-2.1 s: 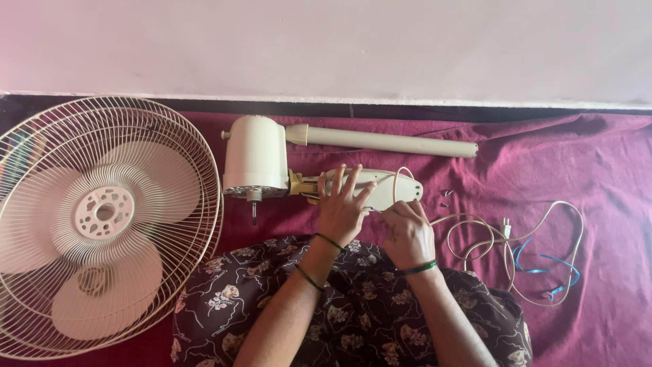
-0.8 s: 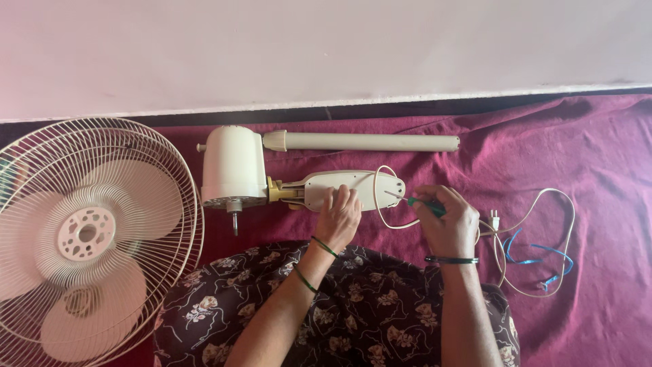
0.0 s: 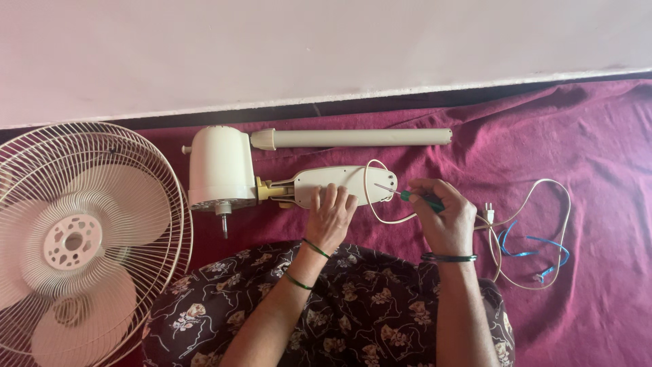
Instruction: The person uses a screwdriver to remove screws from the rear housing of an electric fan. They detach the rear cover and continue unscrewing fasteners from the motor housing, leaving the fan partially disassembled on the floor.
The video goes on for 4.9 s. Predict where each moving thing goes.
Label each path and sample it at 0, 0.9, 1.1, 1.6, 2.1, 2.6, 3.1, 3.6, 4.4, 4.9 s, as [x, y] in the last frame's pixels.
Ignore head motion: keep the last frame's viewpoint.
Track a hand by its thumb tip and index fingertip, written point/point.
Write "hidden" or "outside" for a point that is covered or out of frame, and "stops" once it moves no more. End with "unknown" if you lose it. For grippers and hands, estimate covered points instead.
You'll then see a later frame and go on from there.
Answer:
green-handled screwdriver: [410, 197] [499, 181] [499, 181] [429, 188] [418, 189] [415, 189] [417, 190] [414, 189] [404, 178] [405, 177]
left hand: [342, 205]/[347, 197] [427, 181]/[428, 182] [420, 177]/[428, 169] [356, 209]/[340, 155] [343, 214]/[340, 163] [341, 213]/[340, 164] [340, 213]/[339, 162] [339, 212]/[338, 163] [340, 213]/[335, 161] [362, 203]/[334, 163]
right hand: [415, 197]/[414, 181] [507, 184]/[510, 169] [509, 184]/[509, 169] [433, 191]/[439, 170] [422, 189]/[420, 182] [418, 188]/[417, 181] [419, 190]/[418, 184] [417, 191]/[415, 185] [411, 187]/[402, 182] [415, 181]/[403, 183]

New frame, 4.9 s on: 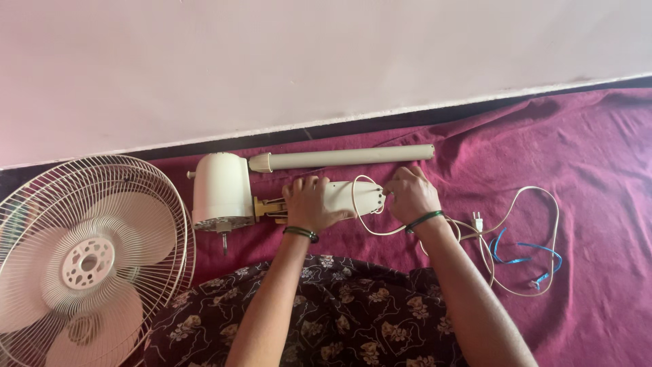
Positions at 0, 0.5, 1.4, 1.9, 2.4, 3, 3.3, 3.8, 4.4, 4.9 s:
green-handled screwdriver: [387, 190] [393, 193] [395, 194] [395, 196] [394, 191] [394, 191] [404, 193] [396, 191] [401, 195] [407, 199]
left hand: [351, 216]/[324, 182] [390, 200]/[383, 193] [387, 197]/[387, 193] [386, 191]/[381, 194] [385, 194]/[385, 191] [385, 196]/[384, 191] [386, 192]/[381, 191] [386, 196]/[387, 190] [389, 197]/[380, 192] [386, 196]/[382, 194]
right hand: [396, 192]/[386, 195] [394, 195]/[387, 192] [402, 189]/[396, 193] [400, 185]/[403, 191] [399, 191]/[389, 186] [401, 188]/[393, 188] [396, 186]/[400, 172] [403, 187]/[395, 188] [402, 195]/[398, 191] [397, 196]/[400, 179]

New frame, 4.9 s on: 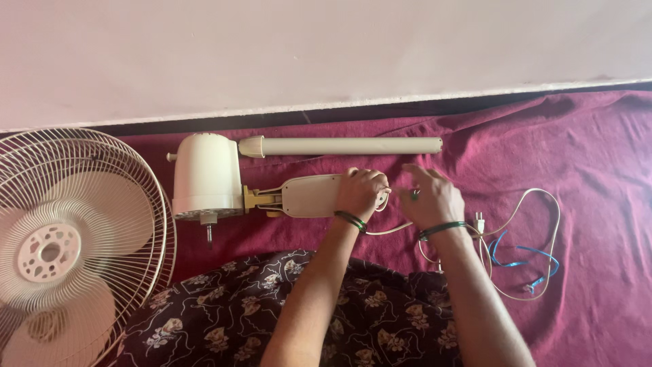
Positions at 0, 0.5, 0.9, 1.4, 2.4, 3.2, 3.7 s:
green-handled screwdriver: [413, 193] [404, 189] [416, 191] [405, 188] [398, 183] [399, 185] [402, 195]
right hand: [402, 189]/[406, 171] [409, 189]/[399, 183] [406, 186]/[407, 183] [408, 186]/[398, 185] [401, 186]/[395, 174] [401, 182]/[393, 166] [404, 194]/[398, 183]

